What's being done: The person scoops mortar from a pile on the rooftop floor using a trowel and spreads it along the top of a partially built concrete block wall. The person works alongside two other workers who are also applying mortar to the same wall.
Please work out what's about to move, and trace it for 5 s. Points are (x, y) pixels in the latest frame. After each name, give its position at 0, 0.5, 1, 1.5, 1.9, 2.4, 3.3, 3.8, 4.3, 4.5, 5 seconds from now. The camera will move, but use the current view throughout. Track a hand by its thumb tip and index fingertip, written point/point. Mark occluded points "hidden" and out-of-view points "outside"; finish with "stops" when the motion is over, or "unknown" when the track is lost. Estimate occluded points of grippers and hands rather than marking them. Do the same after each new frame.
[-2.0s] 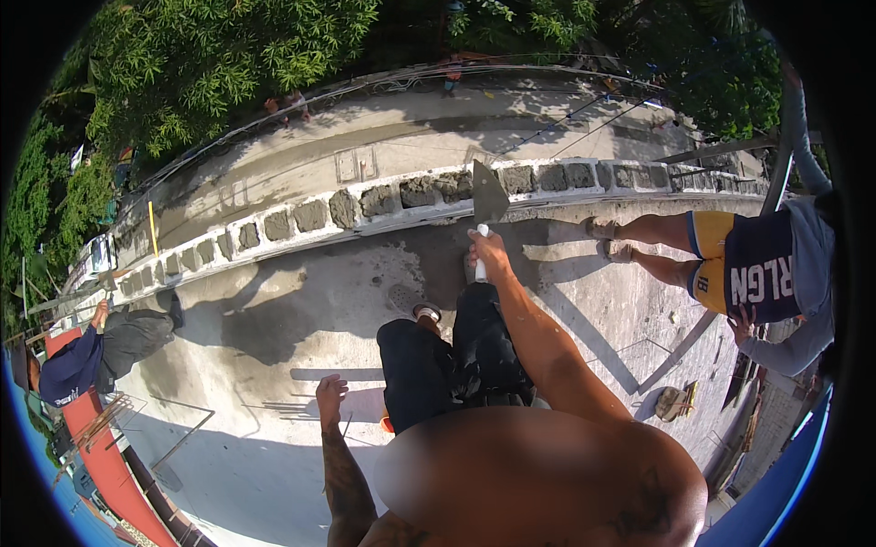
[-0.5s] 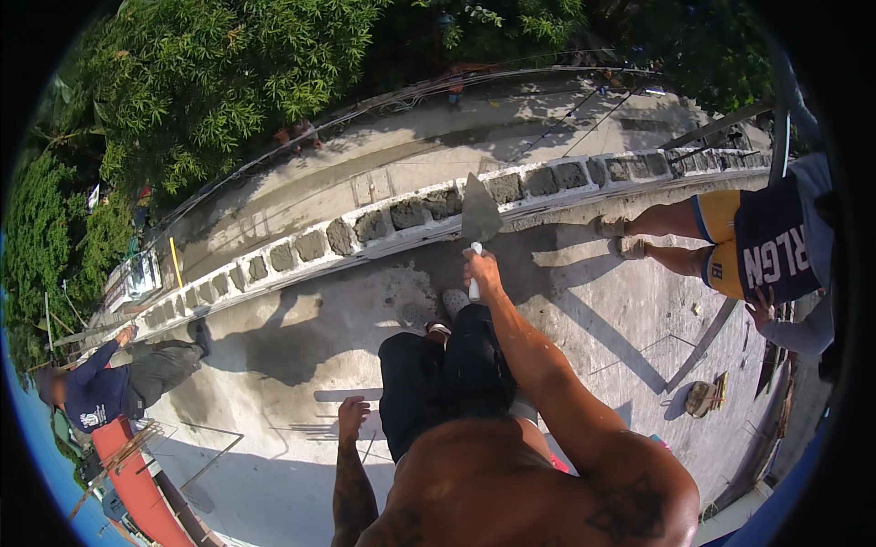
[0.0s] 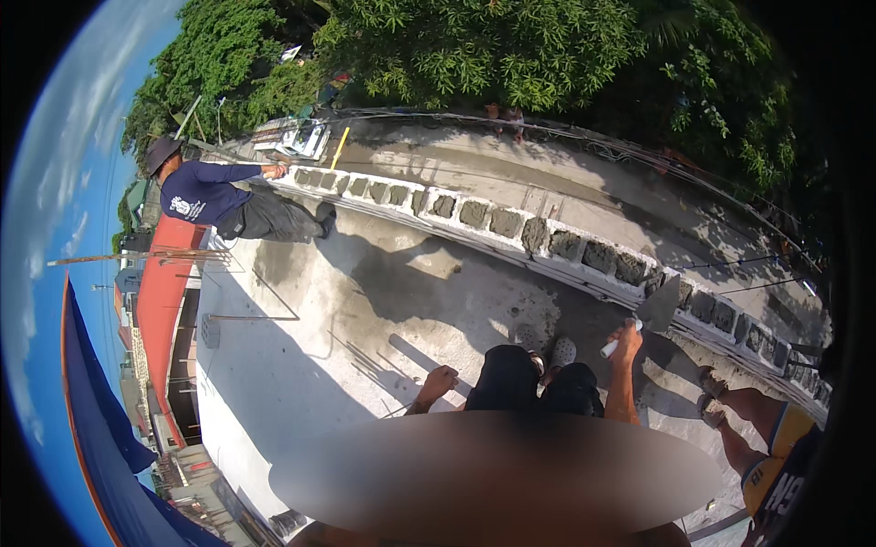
steel trowel with white handle: (653, 313) (645, 305) (654, 307) (653, 335) (600, 322) (617, 299) (640, 331) (646, 300) (662, 321) (632, 352) (612, 318)
left hand: (451, 374)/(457, 375) (443, 391)/(445, 394) (435, 364)/(437, 368) (413, 293)/(415, 297) (419, 289)/(421, 294) (423, 309)/(424, 314) (410, 308)/(411, 312) (413, 311)/(416, 316) (423, 328)/(425, 334) (427, 338)/(429, 343) (414, 342)/(417, 345)
right hand: (626, 318)/(624, 325) (634, 317)/(631, 324) (634, 323)/(632, 330) (629, 336)/(626, 343) (592, 355)/(589, 365) (618, 329)/(606, 338) (623, 338)/(616, 346) (631, 332)/(640, 332) (635, 345)/(645, 343) (622, 370)/(623, 375) (606, 326)/(598, 335)

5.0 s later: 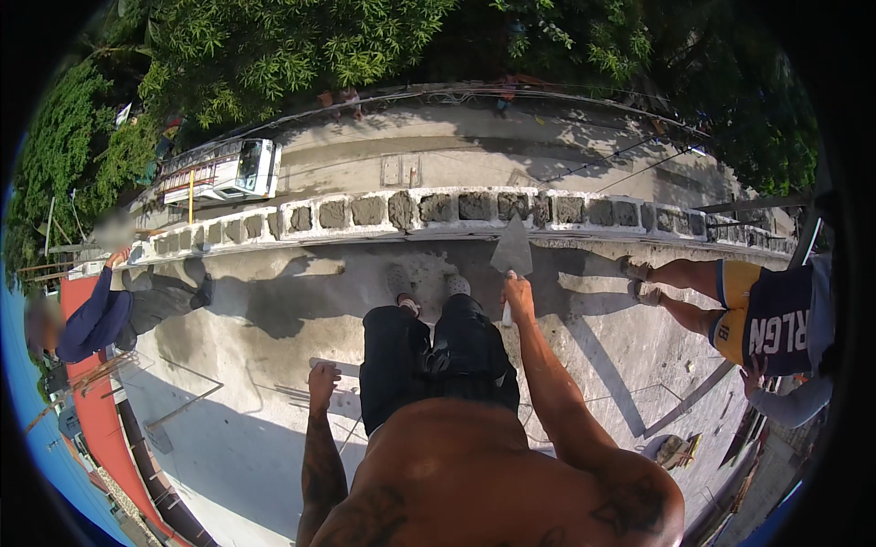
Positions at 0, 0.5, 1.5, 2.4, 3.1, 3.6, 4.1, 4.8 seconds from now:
steel trowel with white handle: (512, 260) (471, 226) (480, 211) (464, 218) (445, 220) (442, 223) (410, 226) (411, 223)
left hand: (331, 366)/(336, 367) (338, 383)/(343, 384) (317, 357)/(323, 359) (327, 366)/(332, 369) (328, 372)/(334, 374) (322, 359)/(328, 360) (321, 375)/(327, 376) (324, 369)/(331, 371)
right hand: (509, 270)/(505, 281) (481, 228)/(481, 240) (492, 214)/(484, 215) (464, 212)/(456, 217) (447, 209)/(439, 216) (445, 222)/(436, 228) (410, 218)/(404, 226) (417, 219)/(407, 231)

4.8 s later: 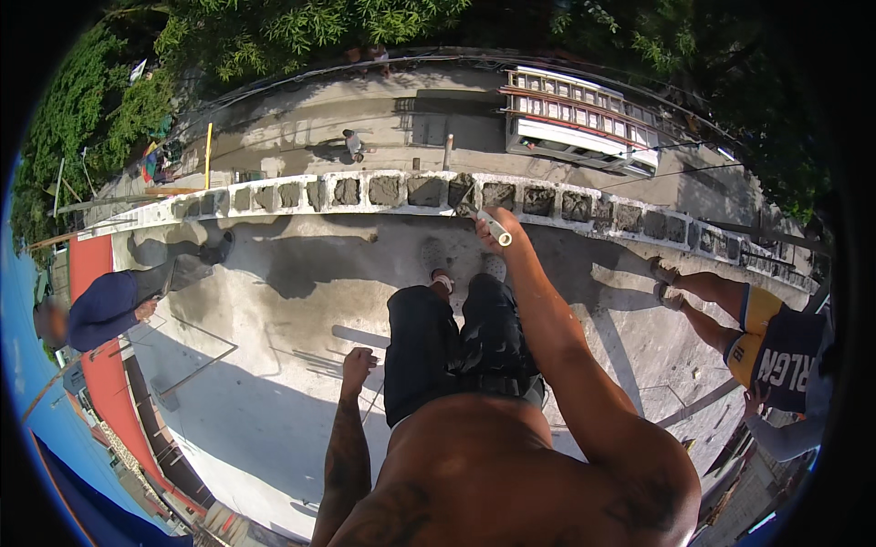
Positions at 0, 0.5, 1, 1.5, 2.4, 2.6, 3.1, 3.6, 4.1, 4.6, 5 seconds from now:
steel trowel with white handle: (476, 212) (422, 205) (429, 208) (382, 197) (353, 207) (344, 200) (317, 215) (353, 205) (288, 203) (275, 206) (243, 193)
left hand: (364, 352)/(369, 353) (364, 353)/(369, 354) (361, 362)/(367, 364) (332, 343)/(339, 344) (336, 351)/(344, 351) (345, 357)/(353, 357) (351, 371)/(359, 371) (357, 370)/(365, 371) (320, 373)/(326, 372) (268, 362)/(275, 361) (279, 375)/(285, 374)
right hand: (483, 209)/(472, 220) (430, 205)/(420, 213) (432, 206)/(421, 215) (387, 199)/(378, 207) (358, 199)/(349, 211) (347, 197)/(342, 209) (315, 203)/(313, 213) (353, 203)/(349, 215) (292, 199)/(287, 208) (276, 201)/(271, 207) (247, 192)/(244, 197)

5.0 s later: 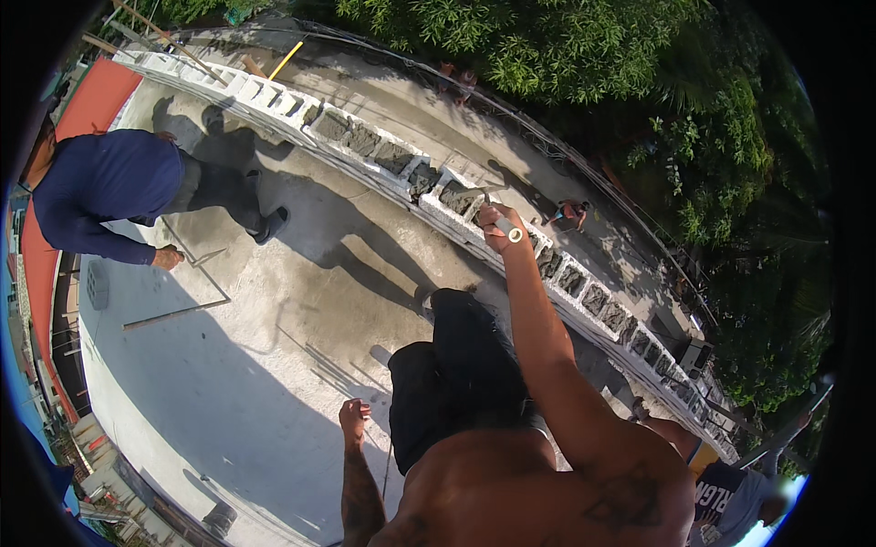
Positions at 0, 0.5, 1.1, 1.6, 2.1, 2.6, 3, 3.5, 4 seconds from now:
steel trowel with white handle: (487, 202) (464, 194) (255, 299) (226, 321) (191, 367) (172, 457) (195, 490) (207, 513) outside
left hand: (357, 401)/(361, 400) (373, 412)/(379, 412) (332, 413)/(338, 412) (361, 426)/(370, 420) (252, 490)/(259, 489) (252, 464)/(255, 457) (227, 472)/(226, 461) (177, 486)/(176, 474) (183, 511)/(184, 505)
right hand: (493, 205)/(488, 208) (478, 186)/(472, 186) (272, 302)/(283, 300) (225, 320)/(231, 317) (189, 366)/(193, 362) (171, 454)/(171, 449) (188, 489)/(186, 483) (203, 516)/(198, 512) outside

